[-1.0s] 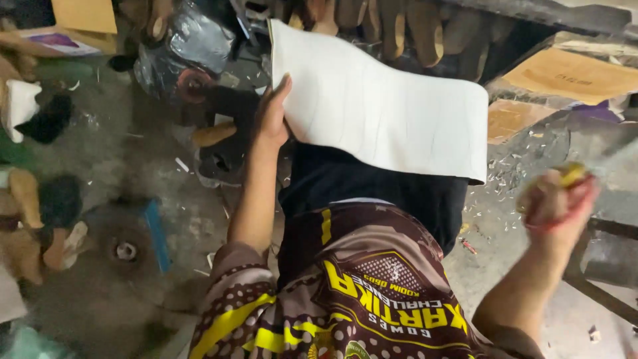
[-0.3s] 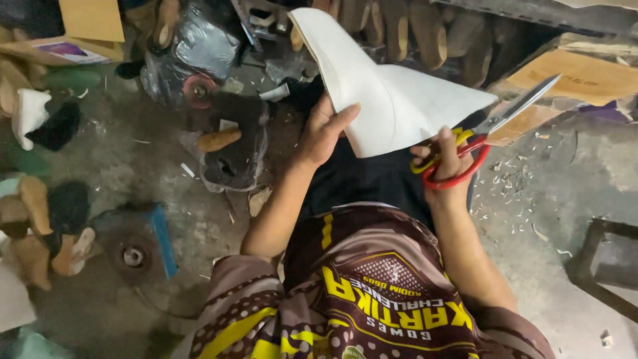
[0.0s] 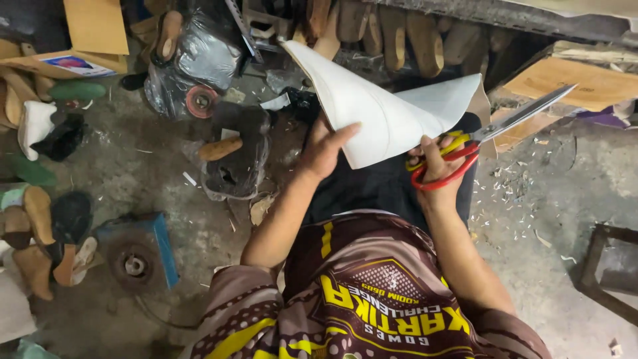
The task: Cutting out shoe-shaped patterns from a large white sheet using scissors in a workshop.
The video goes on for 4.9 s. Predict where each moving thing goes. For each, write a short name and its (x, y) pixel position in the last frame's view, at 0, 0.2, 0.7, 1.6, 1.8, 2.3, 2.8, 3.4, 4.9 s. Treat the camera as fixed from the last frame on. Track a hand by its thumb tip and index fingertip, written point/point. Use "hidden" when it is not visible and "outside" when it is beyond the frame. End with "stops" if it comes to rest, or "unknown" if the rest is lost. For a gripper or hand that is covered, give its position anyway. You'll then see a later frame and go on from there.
large white sheet with traced patterns: (384, 110) (388, 102) (397, 59) (421, 55) (416, 59) (427, 70) (425, 73) (422, 76) (403, 91)
scissors with red and yellow handles: (476, 140) (496, 123) (443, 189) (420, 173) (419, 165) (424, 157) (429, 157) (433, 163) (423, 172)
left hand: (361, 124)/(350, 97) (398, 129)/(387, 103) (396, 64)/(393, 56) (411, 66)/(404, 51) (414, 72)/(407, 58) (417, 88)/(411, 71) (423, 97)/(410, 77) (422, 100)/(413, 78) (384, 128)/(393, 101)
right hand: (424, 135)/(442, 142) (442, 115)/(460, 124) (438, 204)/(420, 201) (422, 180)/(394, 190) (423, 171)/(394, 174) (429, 165)/(396, 169) (437, 165)/(399, 170) (439, 169)/(401, 181) (432, 180)/(400, 200)

